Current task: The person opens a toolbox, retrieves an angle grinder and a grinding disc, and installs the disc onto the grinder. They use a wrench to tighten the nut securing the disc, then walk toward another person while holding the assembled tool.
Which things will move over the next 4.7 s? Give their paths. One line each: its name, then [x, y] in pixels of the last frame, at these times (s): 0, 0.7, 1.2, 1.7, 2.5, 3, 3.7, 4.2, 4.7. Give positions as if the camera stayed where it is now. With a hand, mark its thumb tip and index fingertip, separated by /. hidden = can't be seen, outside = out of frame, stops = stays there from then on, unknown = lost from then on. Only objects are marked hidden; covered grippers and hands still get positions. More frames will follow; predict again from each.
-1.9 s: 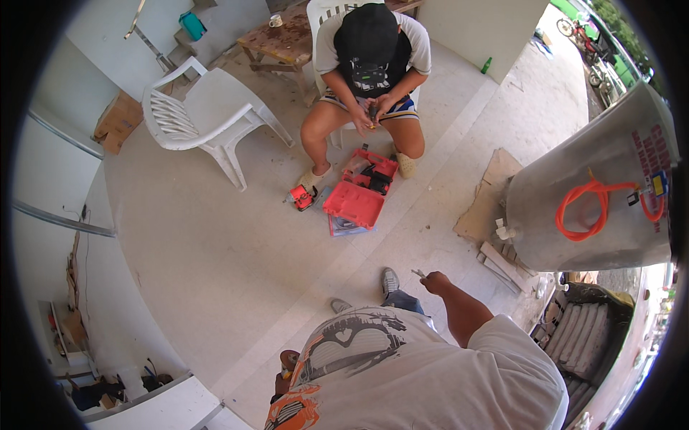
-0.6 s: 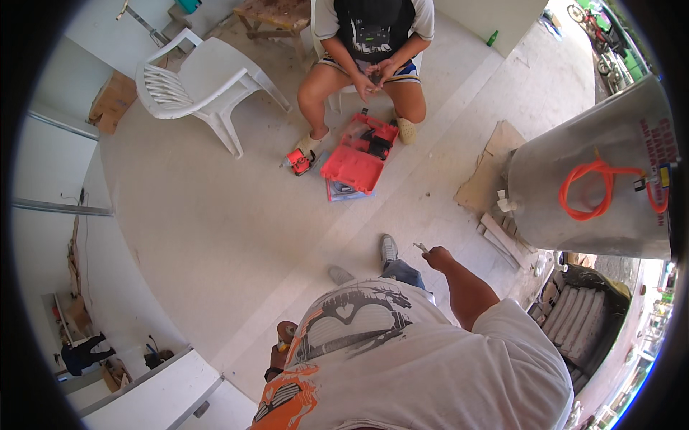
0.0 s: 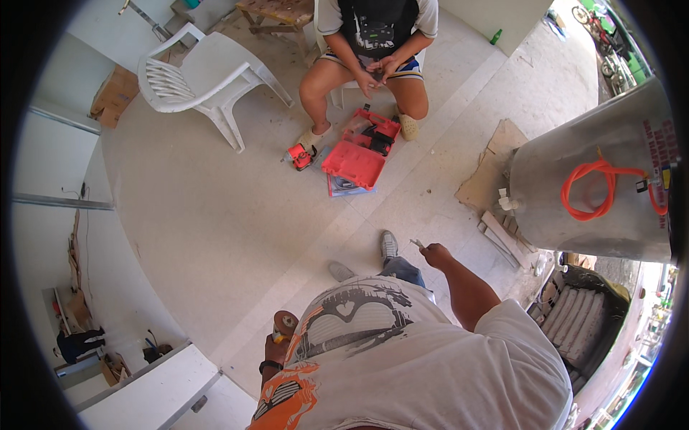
yellow and black angle grinder: [279, 338] [246, 276] [243, 261] [246, 257] [252, 270] [259, 274] [261, 277] [266, 278] [268, 297]
brown grinding disc with yellow label: [285, 321] [236, 223] [242, 218] [245, 217] [239, 213] [249, 215] [250, 217] [257, 217] [273, 234]
metal pin wrench: [419, 245] [281, 224] [264, 230] [264, 236] [267, 220] [269, 229] [270, 228] [284, 214] [289, 222]
round metal flange nut: [287, 320] [241, 221] [247, 216] [248, 214] [243, 212] [253, 213] [253, 214] [261, 215] [277, 231]
left hand: [289, 338]/[278, 332] [247, 251]/[210, 236] [252, 246]/[214, 234] [255, 245]/[217, 239] [250, 241]/[222, 226] [255, 245]/[236, 226] [257, 246]/[242, 228] [262, 248]/[248, 228] [271, 268]/[265, 239]
right hand: [418, 250]/[425, 253] [296, 241]/[291, 237] [271, 240]/[270, 232] [261, 244]/[265, 232] [276, 238]/[271, 214] [278, 245]/[271, 220] [282, 245]/[275, 219] [293, 233]/[287, 209] [306, 225]/[282, 216]

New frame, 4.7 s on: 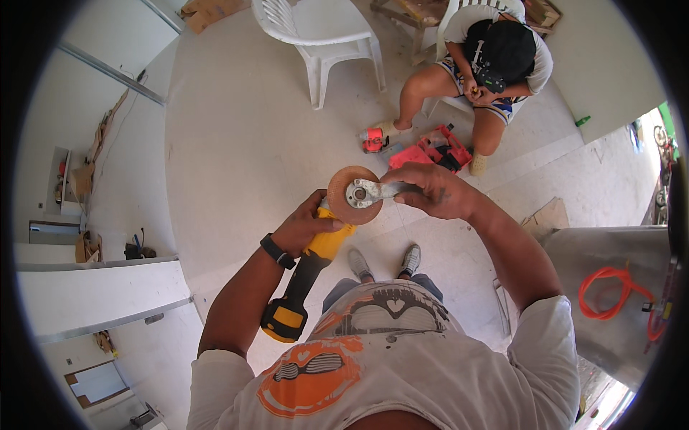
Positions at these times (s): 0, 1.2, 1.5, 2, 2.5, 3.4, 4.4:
yellow and black angle grinder: [318, 252] [320, 268] [325, 272] [326, 262] [323, 246] [313, 208] [303, 207]
brown grinding disc with yellow label: [354, 195] [350, 222] [353, 223] [357, 208] [361, 204] [334, 168] [323, 169]
metal pin wrench: [385, 190] [387, 212] [387, 220] [389, 209] [411, 194] [371, 189] [354, 187]
round metal flange nut: [360, 193] [353, 223] [355, 222] [361, 208] [366, 206] [338, 168] [329, 168]
left hand: [340, 225]/[339, 196] [335, 249]/[341, 220] [340, 248]/[344, 224] [344, 236]/[344, 211] [343, 232]/[326, 192] [330, 201]/[292, 176] [320, 201]/[285, 176]
right hand: [399, 201]/[383, 182] [388, 225]/[410, 214] [384, 232]/[408, 227] [387, 221]/[411, 218] [398, 198]/[410, 202] [376, 201]/[366, 201] [366, 210]/[357, 193]

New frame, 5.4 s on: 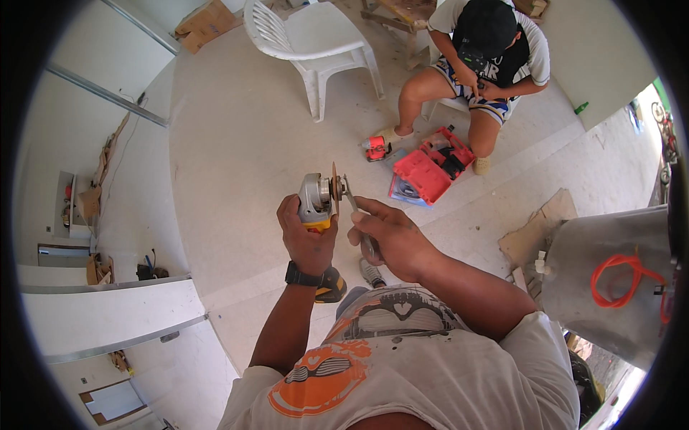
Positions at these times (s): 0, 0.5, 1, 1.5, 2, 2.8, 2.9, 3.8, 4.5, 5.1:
yellow and black angle grinder: [318, 224] [317, 237] [320, 241] [314, 256] [324, 273] [344, 292] [344, 292] [343, 285] [340, 276] [333, 284]
brown grinding disc with yellow label: [335, 188] [324, 178] [328, 183] [333, 199] [350, 219] [370, 236] [370, 235] [378, 243] [359, 222] [345, 233]
metal pin wrench: [353, 203] [349, 199] [351, 206] [368, 204] [382, 216] [398, 220] [398, 220] [321, 175] [432, 226] [419, 233]
round metal flange nut: [340, 187] [328, 178] [333, 180] [337, 199] [355, 219] [374, 234] [374, 234] [382, 239] [357, 223] [349, 232]
left hand: [333, 218]/[299, 196] [327, 209]/[303, 188] [329, 212]/[310, 190] [329, 229]/[319, 202] [340, 250]/[337, 220] [359, 268]/[359, 235] [359, 268]/[359, 236] [365, 264]/[363, 229] [349, 252]/[353, 223] [340, 267]/[346, 237]
right hand: [355, 218]/[350, 205] [356, 228]/[359, 197] [360, 232]/[358, 200] [382, 225]/[376, 199] [398, 225]/[384, 207] [402, 196]/[419, 204] [402, 195]/[419, 202] [319, 188]/[320, 166] [354, 235]/[362, 211] [351, 263]/[350, 236]

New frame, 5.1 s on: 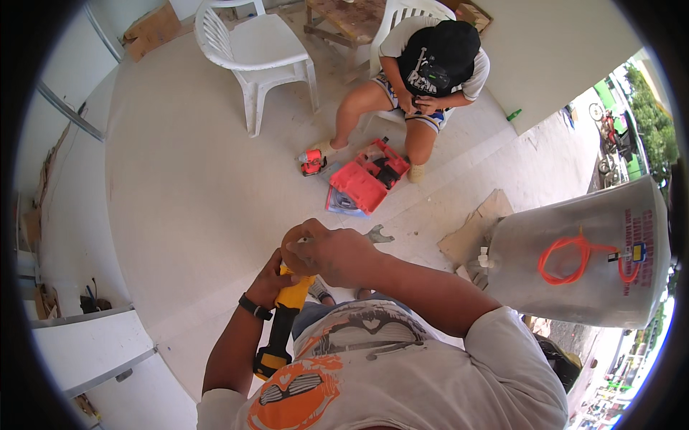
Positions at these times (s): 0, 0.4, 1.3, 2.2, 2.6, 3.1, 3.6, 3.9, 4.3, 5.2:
yellow and black angle grinder: [291, 298] [286, 298] [277, 299] [275, 294] [278, 296] stops
brown grinding disc with yellow label: [297, 244] [293, 248] [284, 249] [283, 247] [286, 249] [285, 249] [293, 247] stops
metal pin wrench: [376, 235] [373, 243] [364, 249] [360, 249] [362, 252] [362, 252] [366, 249] [368, 246] [368, 251] [369, 253]
round metal flange nut: [305, 241] [299, 245] [285, 255] [285, 250] [288, 251] [288, 252] [293, 248] stops
left hand: [297, 279]/[297, 249] [293, 280]/[294, 252] [281, 283]/[284, 253] [280, 277]/[283, 251] [285, 278]/[285, 251] [285, 279]/[286, 254] [289, 275]/[288, 252] [290, 274]/[289, 251] stops
right hand: [311, 273]/[306, 245] [302, 273]/[303, 248] [296, 275]/[296, 252] [296, 272]/[294, 243] [292, 275]/[296, 245] [294, 272]/[294, 246] [297, 269]/[299, 237] [303, 268]/[298, 238] [296, 268]/[302, 242] [297, 269]/[305, 242]

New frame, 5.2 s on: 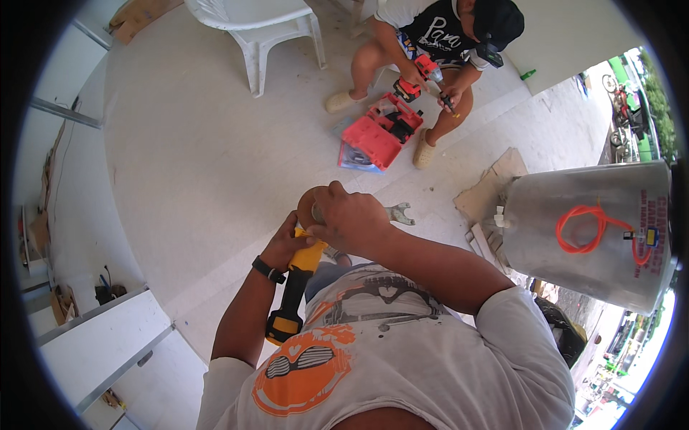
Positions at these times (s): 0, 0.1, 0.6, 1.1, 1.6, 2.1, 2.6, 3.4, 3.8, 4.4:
yellow and black angle grinder: [304, 263] [304, 262] [302, 259] [306, 260] [311, 262] [313, 263] [314, 262] [289, 260] [297, 254] [307, 256]
brown grinding disc with yellow label: [312, 210] [313, 209] [318, 208] [325, 209] [332, 208] [330, 208] [335, 205] [448, 92] [454, 96] [369, 156]
round metal flange nut: [318, 212] [318, 210] [330, 207] [369, 200] [369, 185] [378, 194] [377, 195] [467, 146] [468, 150] [442, 155]
left hand: [313, 240]/[312, 214] [314, 239]/[312, 213] [311, 237]/[310, 210] [315, 239]/[314, 210] [321, 239]/[319, 208] [322, 240]/[321, 208] [326, 239]/[324, 208] [294, 241]/[285, 212] [307, 235]/[299, 202] [319, 234]/[312, 199]
right hand: [320, 235]/[326, 204] [324, 231]/[327, 201] [331, 222]/[330, 195] [373, 217]/[373, 193] [365, 199]/[362, 178] [350, 200]/[357, 207] [353, 204]/[357, 205] [444, 121]/[464, 131] [446, 127]/[464, 135] [396, 193]/[401, 190]

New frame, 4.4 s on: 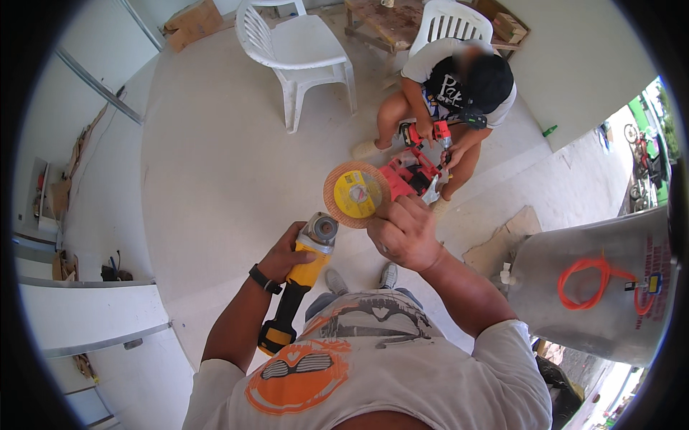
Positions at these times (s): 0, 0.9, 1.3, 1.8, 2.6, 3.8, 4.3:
yellow and black angle grinder: [301, 275] [305, 276] [306, 276] [307, 278] [308, 279] [311, 285] [311, 289]
brown grinding disc with yellow label: [356, 195] [340, 203] [330, 223] [327, 226] [328, 227] [336, 236] [330, 244]
metal pin wrench: hidden [369, 252] [359, 279] [386, 217] [388, 219] hidden hidden
round metal flange nut: [420, 199] [385, 205] hidden hidden hidden [371, 229] [333, 243]
left hand: [315, 257]/[316, 229] [317, 256]/[319, 225] [317, 254]/[319, 225] [318, 256]/[322, 228] [320, 257]/[324, 228] [322, 263]/[328, 235] [321, 269]/[329, 241]
right hand: [378, 228]/[378, 225] [360, 206]/[373, 203] [354, 253]/[344, 248] [347, 259]/[342, 253] [348, 255]/[341, 250] [365, 245]/[363, 216] [333, 263]/[327, 229]

